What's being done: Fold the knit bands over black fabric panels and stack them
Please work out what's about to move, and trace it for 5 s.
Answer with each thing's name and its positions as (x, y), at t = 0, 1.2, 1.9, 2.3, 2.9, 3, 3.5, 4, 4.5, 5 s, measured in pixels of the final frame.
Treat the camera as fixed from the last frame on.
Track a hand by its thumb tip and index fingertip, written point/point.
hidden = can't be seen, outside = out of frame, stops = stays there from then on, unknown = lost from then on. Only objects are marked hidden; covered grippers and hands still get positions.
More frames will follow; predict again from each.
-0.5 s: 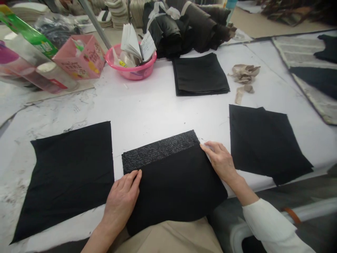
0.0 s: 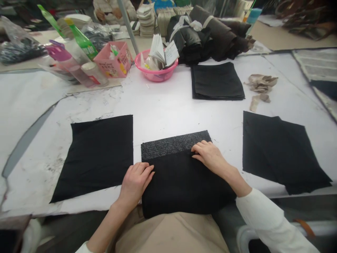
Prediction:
black fabric panel: (182, 184) (125, 186) (87, 179) (64, 164) (102, 157) (103, 158) (102, 158) (101, 157) (93, 149) (106, 156)
left hand: (152, 172)/(154, 167) (71, 153)/(94, 152) (78, 149)/(85, 143) (12, 131)/(30, 123) (67, 142)/(68, 140) (67, 142)/(68, 140) (56, 143)/(58, 143) (58, 141)/(59, 140) (29, 126)/(32, 123) (68, 146)/(68, 144)
right hand: (194, 155)/(194, 154) (195, 153)/(201, 156) stops

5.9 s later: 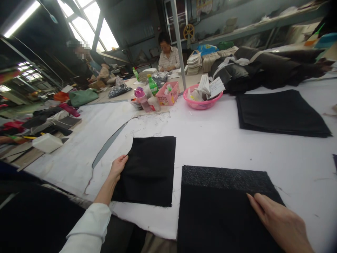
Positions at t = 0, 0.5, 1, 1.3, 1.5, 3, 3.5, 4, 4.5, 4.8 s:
black fabric panel: (224, 216) (224, 216) (224, 216) (224, 216) (224, 216) (224, 216) (222, 227) (217, 218) (222, 227) (230, 229)
left hand: (130, 157)/(129, 156) (129, 161)/(127, 165) (127, 168)/(125, 172) (127, 168)/(125, 172) (127, 168)/(125, 173) (170, 200)/(172, 195) (192, 218)/(194, 209) (192, 217)/(193, 210) (195, 194)/(194, 192) (186, 193)/(180, 184)
right hand: (252, 200)/(264, 210) (252, 199)/(266, 210) (251, 199)/(266, 211) (251, 199)/(265, 210) (251, 202)/(262, 208) (249, 202)/(257, 205) (203, 195)/(203, 191) (203, 193)/(205, 193) (204, 195)/(205, 198) (205, 194)/(205, 197)

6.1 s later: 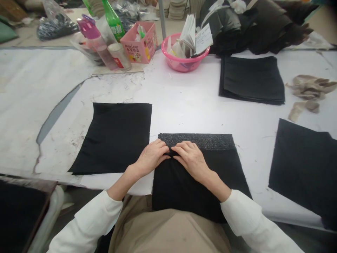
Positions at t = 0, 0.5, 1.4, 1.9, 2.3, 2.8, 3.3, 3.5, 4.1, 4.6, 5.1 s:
left hand: (170, 156)/(167, 155) (161, 150)/(164, 151) (159, 153)/(163, 152) (159, 154)/(164, 151) (154, 155)/(158, 151) (161, 158)/(166, 151) (164, 159)/(170, 151) (166, 159)/(174, 151) (169, 159)/(179, 151) (174, 157)/(185, 151) (179, 157)/(192, 151)
right hand: (177, 156)/(174, 150) (175, 152)/(171, 149) (175, 152)/(169, 150) (174, 152)/(168, 150) (174, 153)/(167, 150) (176, 154)/(171, 151) (182, 152)/(177, 150) (184, 152)/(179, 150) (193, 153)/(187, 150) (201, 153)/(194, 150) (208, 153)/(201, 150)

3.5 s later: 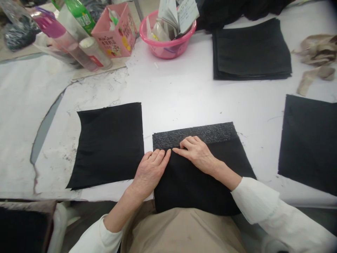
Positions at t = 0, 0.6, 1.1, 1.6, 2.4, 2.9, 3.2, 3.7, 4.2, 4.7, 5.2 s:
black fabric panel: (200, 178) (200, 178) (200, 178) (201, 177) (204, 178) (206, 178) (206, 179) stops
left hand: (163, 161)/(170, 151) (166, 160)/(176, 150) (172, 158)/(183, 149) (177, 156)/(189, 148) (188, 154)/(201, 147) (195, 153)/(207, 147) (198, 152)/(212, 145) (204, 151)/(218, 145) (210, 150)/(224, 144) (218, 149)/(230, 143) (220, 149)/(234, 142)
right hand: (181, 151)/(175, 149) (191, 151)/(184, 148) (199, 150)/(192, 147) (207, 148)/(199, 146) (218, 146)/(209, 144) (225, 146)/(216, 144) (230, 145)/(221, 143) (240, 144)/(229, 141) (244, 144)/(233, 140) (248, 143)/(237, 140) (255, 142)/(245, 139)

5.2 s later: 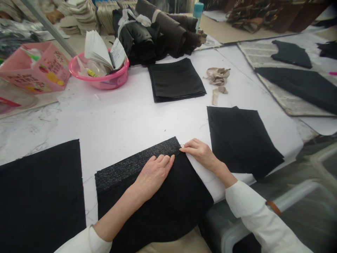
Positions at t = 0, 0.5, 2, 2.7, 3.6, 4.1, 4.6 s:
black fabric panel: (154, 202) (155, 201) (155, 201) (155, 202) (153, 207) (150, 212) (150, 212)
left hand: (164, 166)/(174, 156) (166, 166)/(175, 156) (171, 163)/(180, 153) (172, 162)/(181, 153) (120, 198)/(132, 183) (121, 196)/(129, 184) (142, 181)/(144, 180)
right hand: (188, 151)/(181, 151) (185, 152)/(181, 152) (187, 152)/(183, 151) (193, 152)/(184, 149) (182, 156)/(179, 152) (170, 164)/(172, 164) (171, 163)/(174, 163)

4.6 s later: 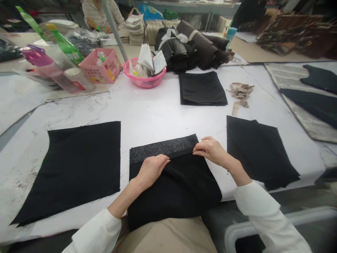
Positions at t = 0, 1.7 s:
black fabric panel: (173, 186) (154, 180)
left hand: (169, 161)/(169, 162) (116, 177)/(120, 186)
right hand: (194, 153)/(195, 154) (178, 161)/(182, 163)

